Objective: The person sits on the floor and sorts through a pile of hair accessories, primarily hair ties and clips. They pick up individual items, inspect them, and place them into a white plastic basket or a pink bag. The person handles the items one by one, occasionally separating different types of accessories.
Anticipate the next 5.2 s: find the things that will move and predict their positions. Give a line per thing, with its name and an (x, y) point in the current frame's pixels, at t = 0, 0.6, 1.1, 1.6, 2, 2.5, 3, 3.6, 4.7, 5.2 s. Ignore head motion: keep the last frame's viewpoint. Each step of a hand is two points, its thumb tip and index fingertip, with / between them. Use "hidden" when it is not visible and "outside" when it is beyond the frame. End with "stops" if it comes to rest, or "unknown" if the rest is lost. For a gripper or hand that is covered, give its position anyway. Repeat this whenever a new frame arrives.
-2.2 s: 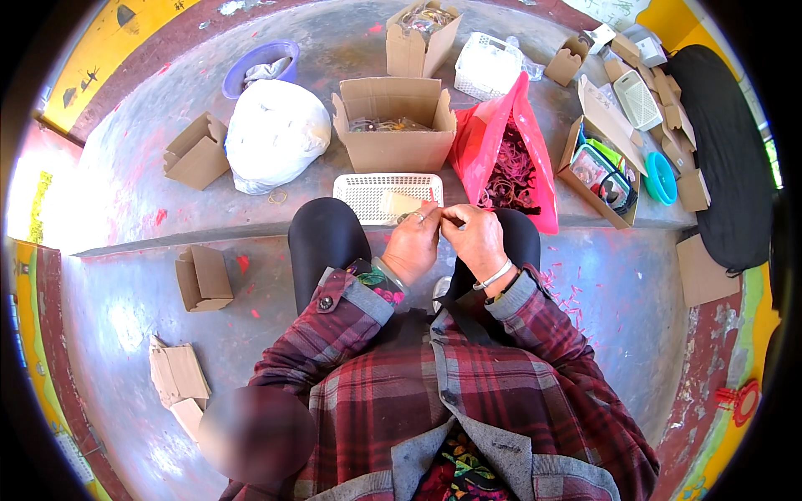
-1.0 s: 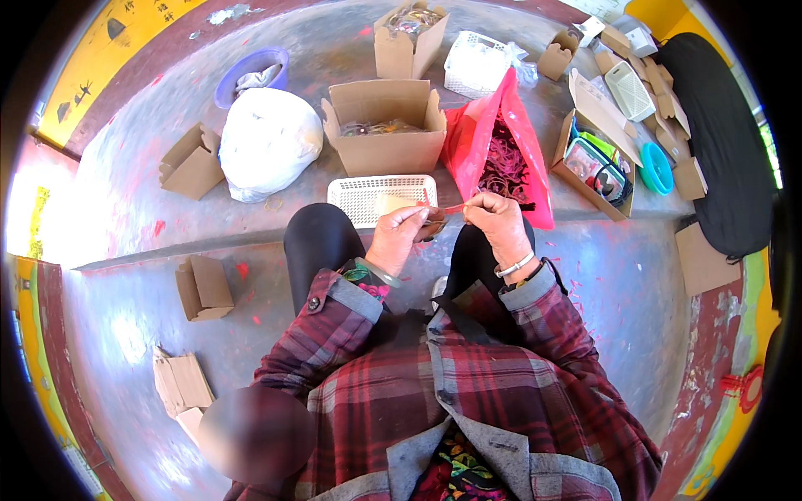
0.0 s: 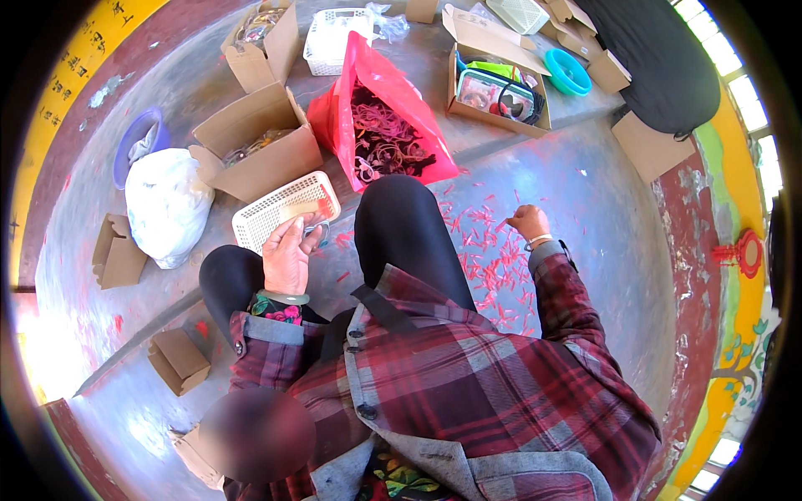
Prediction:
left hand: (295, 222)/(308, 216) (300, 222)/(312, 217) (302, 221)/(314, 216) (299, 221)/(311, 215) (296, 217)/(309, 209) (306, 218)/(317, 210) (315, 222)/(323, 219) (311, 223)/(321, 214) (306, 220)/(315, 216) (315, 222)/(324, 218)
right hand: (509, 221)/(515, 219) (509, 226)/(510, 229) (532, 233)/(543, 233) (497, 170)/(483, 179) (329, 214)/(327, 203) (330, 211)/(326, 210) (332, 215)/(329, 211) (338, 216)/(326, 215) (342, 209)/(327, 197) (331, 218)/(330, 214)

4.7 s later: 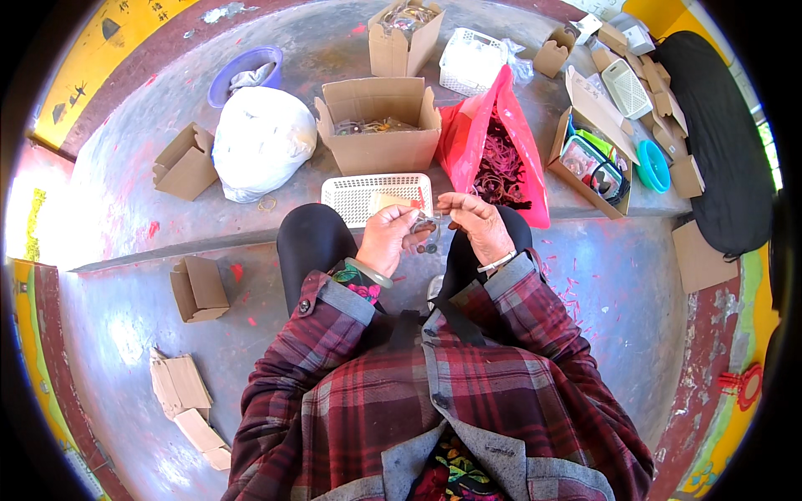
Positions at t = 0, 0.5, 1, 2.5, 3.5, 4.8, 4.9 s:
clear packet of hair ties: (427, 230) (431, 235) (434, 231) (423, 220) (433, 206) (430, 213) (430, 213)
left hand: (412, 213)/(421, 214) (420, 219)/(429, 219) (422, 216)/(431, 214) (403, 203)/(415, 204) (406, 204)/(415, 220) (404, 200)/(407, 209) (402, 199)/(405, 210)
right hand: (451, 218)/(441, 202) (440, 221)/(439, 217) (450, 216)/(445, 213) (445, 218)/(441, 218) (466, 200)/(456, 207) (460, 206)/(453, 210) (459, 207)/(452, 211)

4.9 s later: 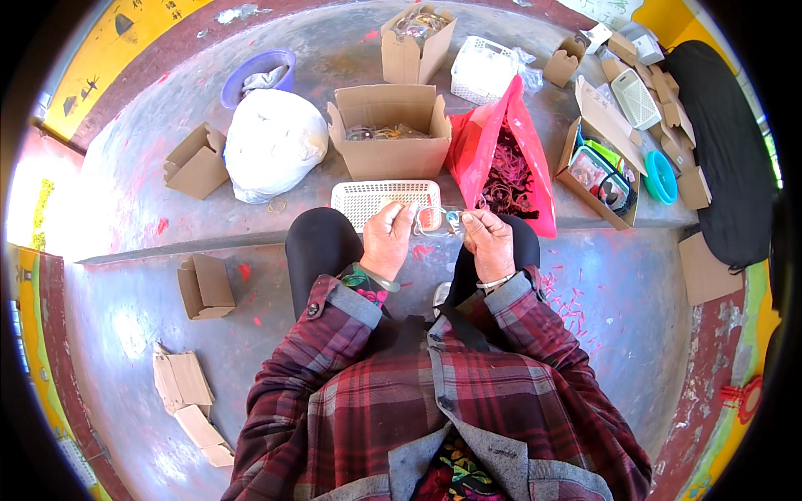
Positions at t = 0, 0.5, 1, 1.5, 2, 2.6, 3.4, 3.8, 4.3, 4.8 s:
clear packet of hair ties: (439, 220) (436, 223) (454, 171) (409, 113) hidden hidden hidden hidden hidden hidden
left hand: (412, 207)/(415, 217) (409, 207)/(406, 222) (386, 205)/(403, 223) (409, 210)/(417, 226) (378, 212)/(393, 226) outside outside (413, 211)/(412, 206) (400, 219)/(396, 202) (397, 213)/(393, 202)
right hand: (468, 216)/(461, 219) (466, 217)/(459, 223) (495, 177)/(487, 180) (429, 106)/(429, 114) (437, 199)/(437, 201) (435, 300)/(439, 300) (449, 300)/(448, 298) (443, 313)/(445, 311) (446, 303)/(448, 300) (447, 305)/(448, 301)

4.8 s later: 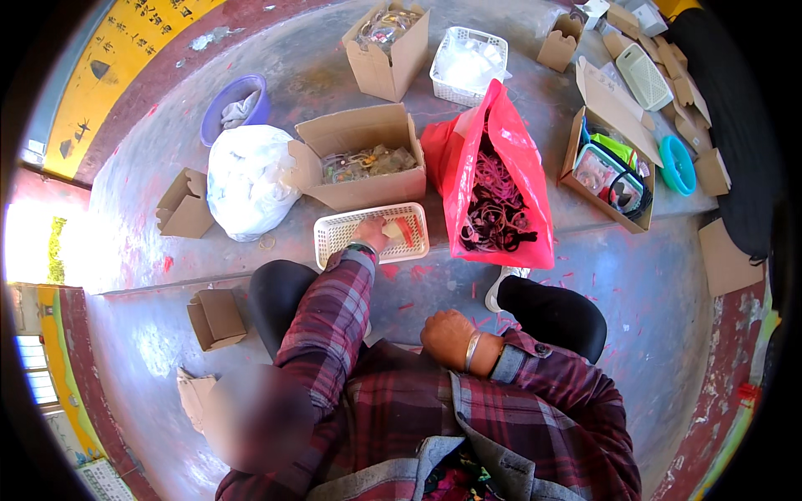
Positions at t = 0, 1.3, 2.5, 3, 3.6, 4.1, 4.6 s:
empty clear packet with red strip: (396, 230) (401, 241) (422, 237) (430, 244) (433, 248) (432, 247) (442, 258)
left hand: (388, 236)/(383, 225) (393, 233)/(387, 232) (404, 252)/(412, 247) (429, 255)/(435, 251) (431, 251)/(436, 255) (428, 251)/(432, 251) (431, 257)/(429, 255)
right hand: (433, 345)/(436, 340) (434, 344)/(438, 341) (432, 262)/(425, 260) (442, 265)/(438, 265) (436, 272)/(433, 272) (437, 274)/(437, 270) (464, 254)/(453, 259)

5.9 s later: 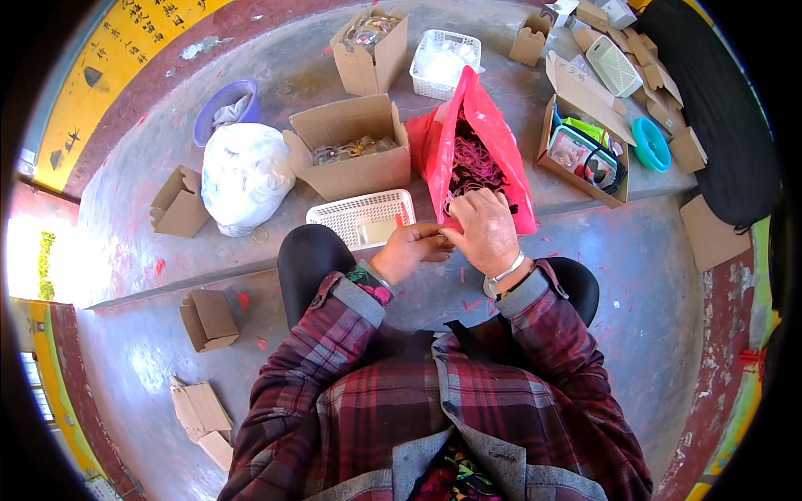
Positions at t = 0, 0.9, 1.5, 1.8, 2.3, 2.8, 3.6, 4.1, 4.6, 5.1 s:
empty clear packet with red strip: (444, 230) (439, 222) (439, 226) (440, 228) (433, 238) (436, 240) (432, 239) (433, 245) (429, 245) (418, 227)
left hand: (441, 238)/(451, 233) (434, 229)/(443, 225) (434, 233)/(440, 225) (440, 241)/(443, 235) (442, 248)/(443, 246) (441, 251)/(443, 251) (437, 248)/(439, 242) (446, 257)/(447, 239) (438, 255)/(440, 248) (428, 236)/(434, 228)
right hand: (452, 228)/(459, 213) (448, 231)/(452, 231) (445, 232)/(447, 228) (444, 234)/(446, 233) (443, 241)/(442, 240) (443, 243)/(444, 244) (442, 238)/(445, 241) (443, 251)/(449, 254) (442, 245)/(441, 247) (441, 244)/(433, 225)

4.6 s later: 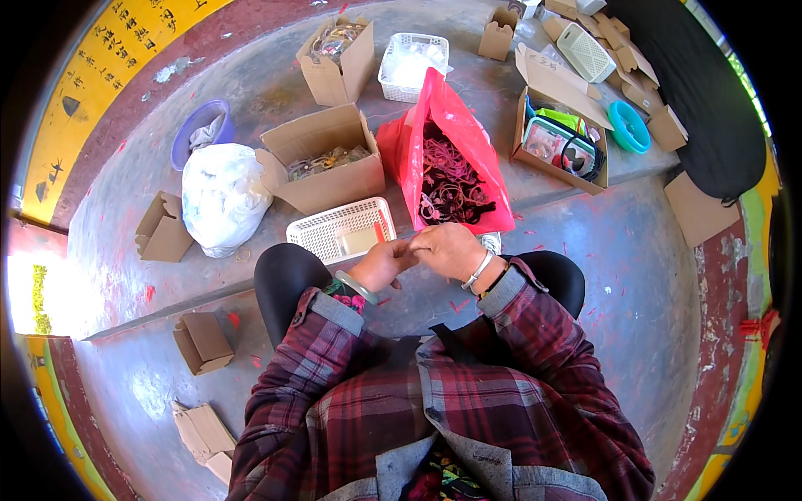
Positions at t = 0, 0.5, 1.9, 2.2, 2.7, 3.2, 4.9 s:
empty clear packet with red strip: (406, 252) (394, 235) (374, 218) (376, 217) (380, 220) stops
left hand: (416, 261)/(419, 252) (405, 242)/(411, 234) (369, 218)/(376, 216) (370, 217)/(379, 214) (374, 219)/(382, 218) (374, 221)/(381, 218) (380, 221)/(387, 220)
right hand: (419, 250)/(418, 252) (417, 249)/(408, 231) (430, 191)/(425, 183) (461, 155)/(459, 150) (481, 155)/(469, 148) (457, 187)/(443, 184) (476, 156)/(465, 146)

